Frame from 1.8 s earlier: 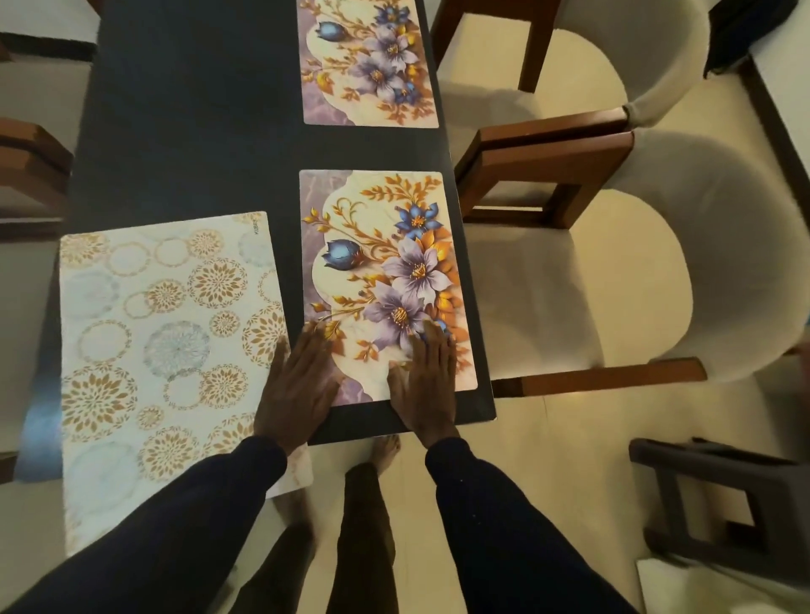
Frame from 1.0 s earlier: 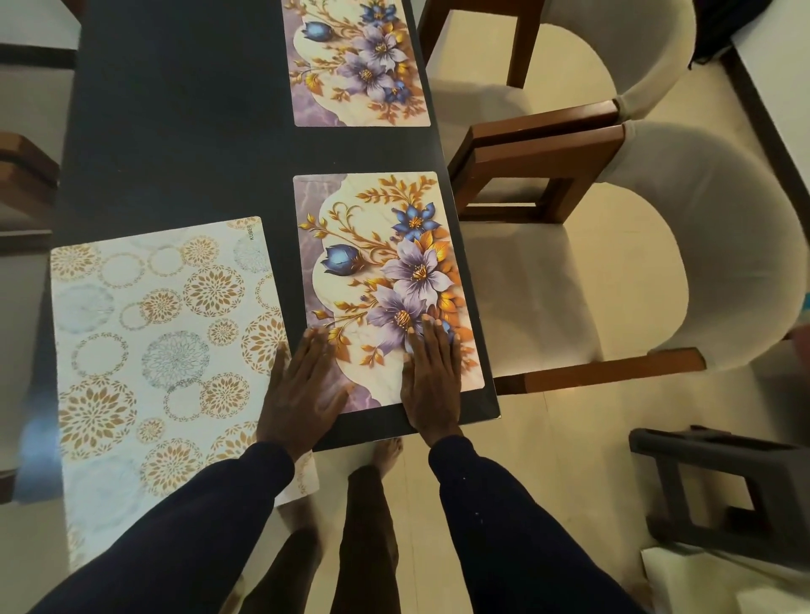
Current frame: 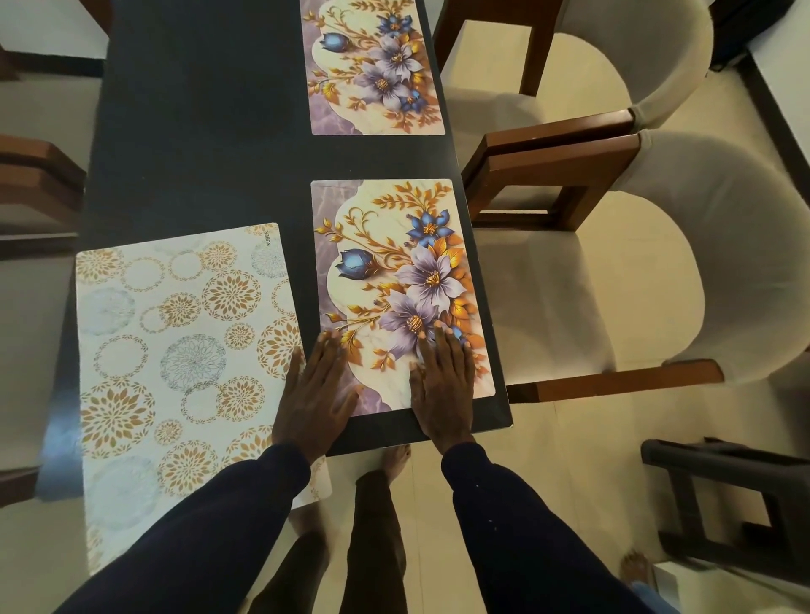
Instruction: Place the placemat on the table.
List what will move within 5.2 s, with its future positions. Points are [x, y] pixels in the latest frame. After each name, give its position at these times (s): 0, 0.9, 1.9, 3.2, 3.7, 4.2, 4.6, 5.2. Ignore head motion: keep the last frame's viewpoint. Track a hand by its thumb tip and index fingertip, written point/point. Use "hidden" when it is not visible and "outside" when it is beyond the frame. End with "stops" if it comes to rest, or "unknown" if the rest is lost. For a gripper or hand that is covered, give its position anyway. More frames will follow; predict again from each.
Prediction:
white placemat with gold and grey circles: [195, 373] [195, 373] [195, 373] [174, 380] [175, 379] [177, 377] [182, 373] [186, 373]
left hand: [359, 385]/[340, 339] [361, 389]/[342, 346] [360, 388]/[345, 347] [247, 395]/[227, 358] [240, 375]/[216, 338] [231, 355]/[207, 321] [220, 337]/[193, 304] [225, 311]/[209, 280]
right hand: [414, 363]/[426, 337] [415, 365]/[425, 334] [416, 364]/[426, 334] [396, 365]/[406, 331] [289, 326]/[290, 292] [273, 304]/[284, 266] [248, 297]/[272, 246] [240, 303]/[270, 262]

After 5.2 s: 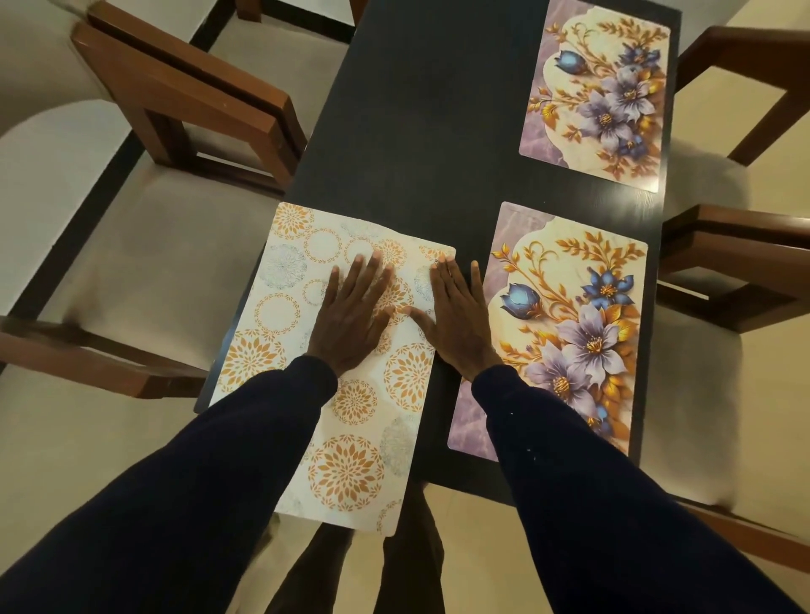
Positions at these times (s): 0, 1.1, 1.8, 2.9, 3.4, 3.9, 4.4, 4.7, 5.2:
white placemat with gold and grey circles: [339, 349] [335, 298] [399, 170] [439, 31] [438, 31] [434, 32] stops
white placemat with gold and grey circles: hidden [294, 445] [368, 203] stops
left hand: [391, 305]/[384, 268] [378, 254]/[371, 221] [415, 159]/[408, 133] [381, 120]/[372, 86] [379, 118]/[371, 87] stops
right hand: [405, 301]/[438, 268] [429, 306]/[451, 265] [439, 185]/[458, 151] [452, 115]/[459, 85] [437, 123]/[448, 103] stops

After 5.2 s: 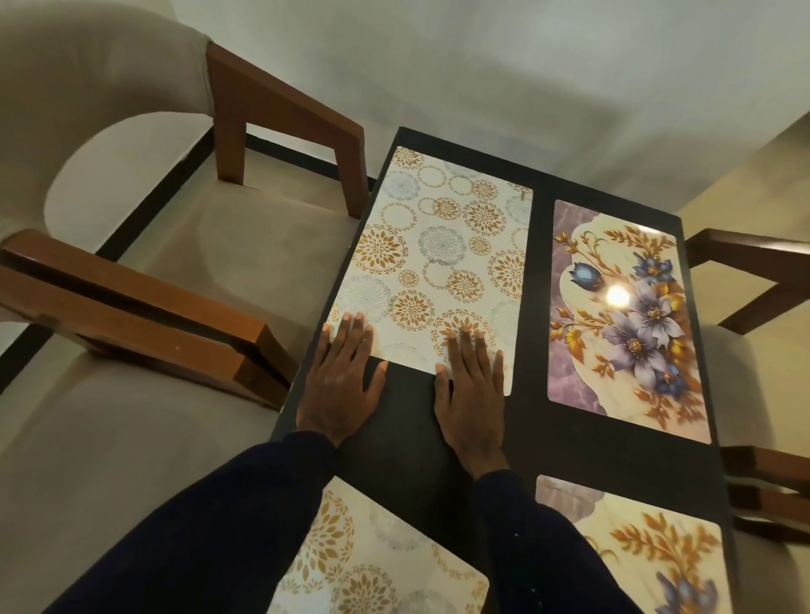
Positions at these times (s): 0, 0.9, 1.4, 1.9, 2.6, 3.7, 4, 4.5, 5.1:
white placemat with gold and grey circles: [373, 563] [373, 563] [373, 563] [373, 563] outside outside outside outside outside
left hand: [381, 361]/[364, 322] [385, 361]/[367, 322] [386, 360]/[368, 320] [342, 391]/[336, 354] outside outside outside outside outside
right hand: [445, 365]/[460, 333] [448, 366]/[463, 333] [449, 364]/[462, 331] [419, 433]/[420, 393] outside outside outside outside outside

